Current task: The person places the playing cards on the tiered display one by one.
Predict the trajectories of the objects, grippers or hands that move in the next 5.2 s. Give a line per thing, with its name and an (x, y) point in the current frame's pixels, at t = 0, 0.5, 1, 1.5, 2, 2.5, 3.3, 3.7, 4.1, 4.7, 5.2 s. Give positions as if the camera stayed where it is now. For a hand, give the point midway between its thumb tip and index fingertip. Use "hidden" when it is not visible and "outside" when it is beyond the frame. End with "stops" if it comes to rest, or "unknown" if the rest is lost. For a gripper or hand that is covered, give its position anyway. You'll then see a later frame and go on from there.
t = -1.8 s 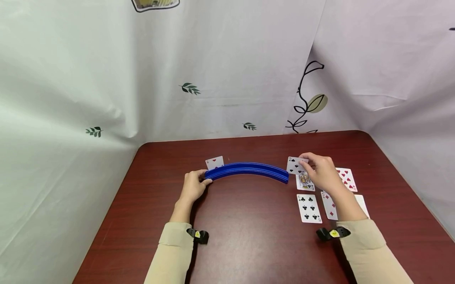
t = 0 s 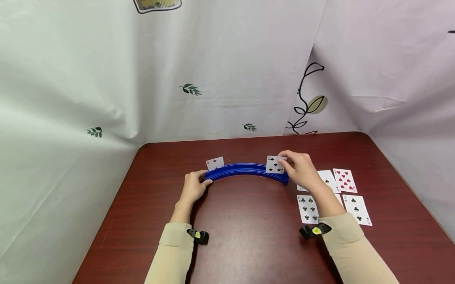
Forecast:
five of spades playing card: (275, 164) (268, 166) (263, 166) (258, 167) (252, 168) (246, 170) (237, 172) (232, 173) (227, 172) (221, 171) (218, 171)
right hand: (277, 160) (269, 161) (264, 161) (259, 163) (252, 164) (247, 166) (237, 168) (232, 168) (228, 168) (221, 168) (218, 168)

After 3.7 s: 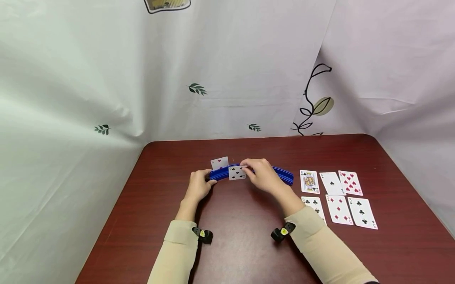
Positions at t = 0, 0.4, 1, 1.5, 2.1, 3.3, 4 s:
five of spades playing card: (237, 173) (232, 172) (226, 171) (223, 171) stops
right hand: (237, 168) (233, 168) (227, 168) (223, 168) (223, 166) (238, 168) (253, 168)

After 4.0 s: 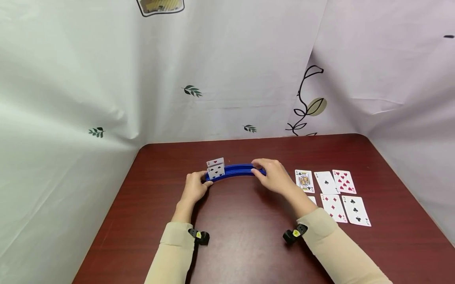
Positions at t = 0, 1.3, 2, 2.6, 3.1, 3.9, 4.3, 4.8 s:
right hand: (249, 168) (265, 170) (275, 169) (283, 167) (292, 167) (307, 168) (314, 168) (322, 169)

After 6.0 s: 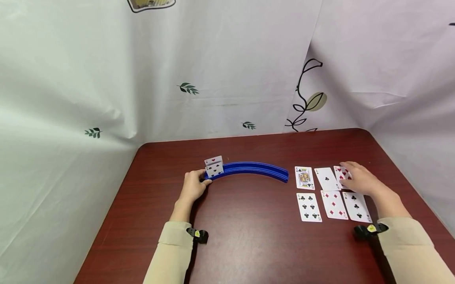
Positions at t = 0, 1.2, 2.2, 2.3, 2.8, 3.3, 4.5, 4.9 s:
eight of hearts playing card: (344, 177) (350, 174) (352, 172) (352, 171) (348, 164) (339, 159) (317, 154) (306, 154)
right hand: (342, 174) (349, 173) (354, 164) (355, 162) (354, 155) (346, 152) (322, 147) (311, 147)

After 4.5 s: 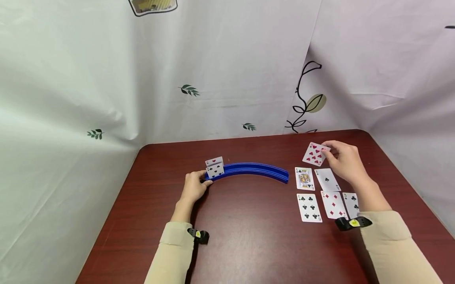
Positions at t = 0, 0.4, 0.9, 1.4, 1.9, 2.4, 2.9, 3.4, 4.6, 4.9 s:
eight of hearts playing card: (316, 155) (306, 155) (294, 154) (282, 155) (272, 156) (265, 157) (258, 158) (253, 158) (239, 158) (236, 159)
right hand: (322, 148) (310, 148) (299, 148) (286, 149) (275, 150) (267, 152) (260, 153) (255, 153) (239, 153) (236, 154)

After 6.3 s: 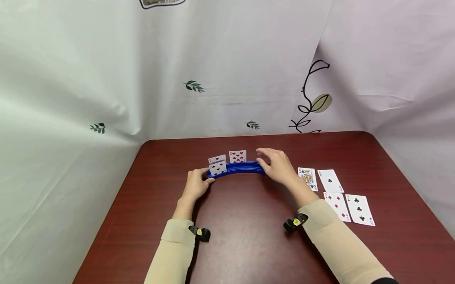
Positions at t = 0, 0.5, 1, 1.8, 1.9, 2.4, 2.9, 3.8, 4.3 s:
right hand: (254, 155) (261, 156) (269, 159) (279, 163) (281, 163) (290, 166) (299, 169) (312, 173) (318, 176)

